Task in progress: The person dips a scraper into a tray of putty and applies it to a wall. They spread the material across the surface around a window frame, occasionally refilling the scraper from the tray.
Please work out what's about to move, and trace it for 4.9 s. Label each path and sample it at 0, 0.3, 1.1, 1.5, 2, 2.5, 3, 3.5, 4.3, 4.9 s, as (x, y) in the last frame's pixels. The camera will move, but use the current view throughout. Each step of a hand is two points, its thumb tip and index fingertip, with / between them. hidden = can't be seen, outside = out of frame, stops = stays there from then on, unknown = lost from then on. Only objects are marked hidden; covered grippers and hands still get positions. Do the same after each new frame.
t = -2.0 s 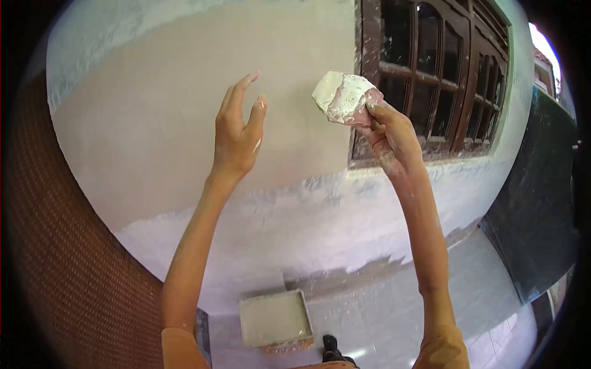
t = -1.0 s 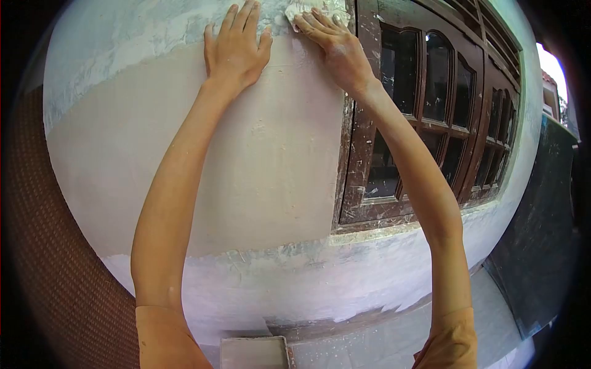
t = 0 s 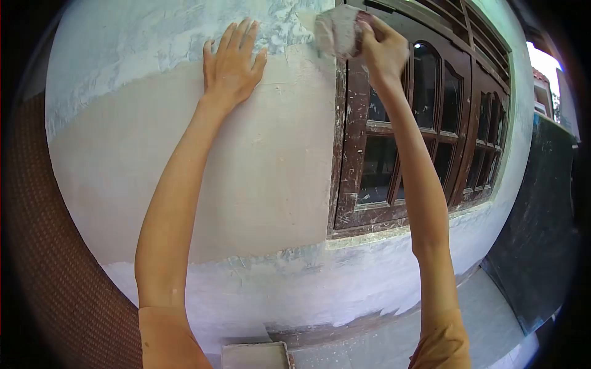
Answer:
putty-covered red scraper: (342, 31) (350, 19) (324, 34) (325, 44) (372, 45) (320, 39) (359, 33) (320, 37) (338, 42) (355, 47)
right hand: (365, 24)/(370, 16) (367, 14)/(372, 10) (351, 20)/(353, 11) (354, 32)/(355, 24) (390, 41)/(392, 34) (346, 29)/(346, 20) (377, 20)/(376, 13) (346, 17)/(341, 9) (365, 33)/(368, 24) (379, 39)/(377, 29)

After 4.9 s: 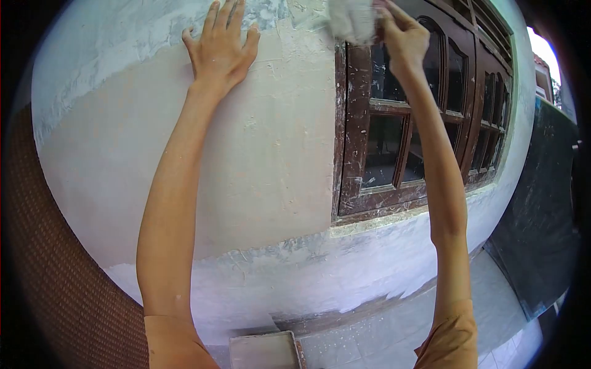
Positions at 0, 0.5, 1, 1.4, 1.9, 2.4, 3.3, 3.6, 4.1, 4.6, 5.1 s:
putty-covered red scraper: (355, 20) (318, 15) (360, 12) (366, 33) (266, 247) (256, 364) outside outside (250, 363) (233, 309) (314, 121)
left hand: (247, 34)/(231, 3) (246, 35)/(231, 2) (245, 35)/(230, 3) (243, 39)/(228, 8) (186, 274)/(164, 250) outside outside outside outside (190, 313)/(194, 300) (203, 132)/(194, 95)
right hand: (380, 12)/(378, 1) outside (380, 1)/outside (388, 22)/(386, 13) (284, 238)/(283, 224) (256, 360)/(258, 356) outside outside (253, 359)/(252, 356) (240, 319)/(245, 307) (335, 123)/(327, 112)

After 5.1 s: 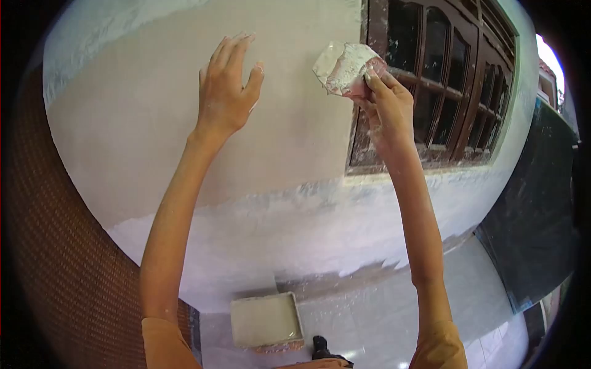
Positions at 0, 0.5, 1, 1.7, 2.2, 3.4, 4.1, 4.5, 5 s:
putty-covered red scraper: (349, 70) outside (337, 10) outside outside outside (353, 6) (355, 7) (381, 3)
left hand: (258, 66)/(252, 37) (294, 7)/outside (288, 0)/outside (290, 2)/outside stops
right hand: (367, 72)/(359, 65) (372, 6)/outside (342, 34)/(326, 13) outside outside outside (379, 3)/outside (382, 3)/outside outside

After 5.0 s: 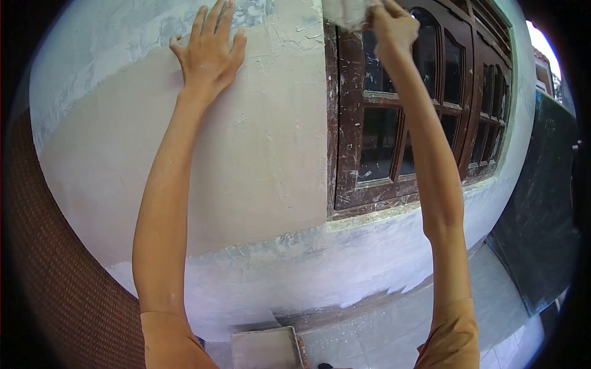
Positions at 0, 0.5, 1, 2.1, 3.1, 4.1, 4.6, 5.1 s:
putty-covered red scraper: (349, 12) (338, 20) (334, 8) outside (328, 18) (369, 22) (367, 46) (235, 312)
right hand: (371, 4)/outside (362, 9)/outside outside outside (350, 15)/(349, 4) (390, 15)/(387, 3) (390, 31)/(385, 25) (242, 312)/(243, 299)

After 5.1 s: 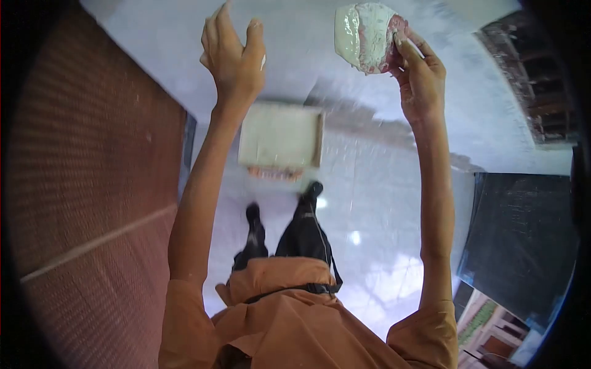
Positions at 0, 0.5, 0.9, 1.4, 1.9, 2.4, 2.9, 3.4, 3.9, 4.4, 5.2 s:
putty-covered red scraper: (370, 38) (286, 145) (271, 152) (266, 156) (263, 157) (275, 153) (294, 97) hidden hidden hidden hidden
left hand: (254, 23)/(224, 5) (237, 154)/(238, 158) (244, 166)/(260, 167) (242, 165)/(260, 161) (244, 166)/(260, 162) (244, 172)/(253, 177) (246, 94)/(247, 83) unknown
right hand: (398, 39)/(393, 28) (293, 141)/(294, 136) (274, 146)/(273, 142) (271, 153)/(268, 149) (269, 154)/(264, 150) (275, 145)/(273, 144) (305, 102)/(305, 93) unknown

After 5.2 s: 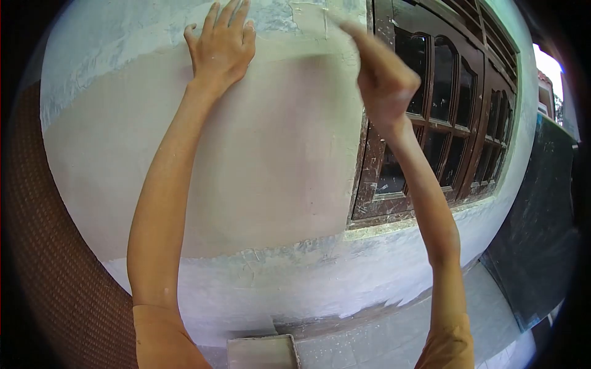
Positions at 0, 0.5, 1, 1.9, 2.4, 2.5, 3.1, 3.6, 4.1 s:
putty-covered red scraper: (340, 22) (374, 15) (317, 15) (361, 22) (329, 26) (329, 29) (386, 29) (321, 19) (319, 21)
left hand: (245, 28)/(237, 3) (246, 31)/(246, 5) (245, 38)/(238, 6) stops
right hand: (358, 47)/(348, 26) (393, 8)/(397, 3) outside (383, 9)/outside (357, 7)/(358, 0) (356, 15)/(357, 8) (408, 30)/(409, 24) (349, 0)/outside outside

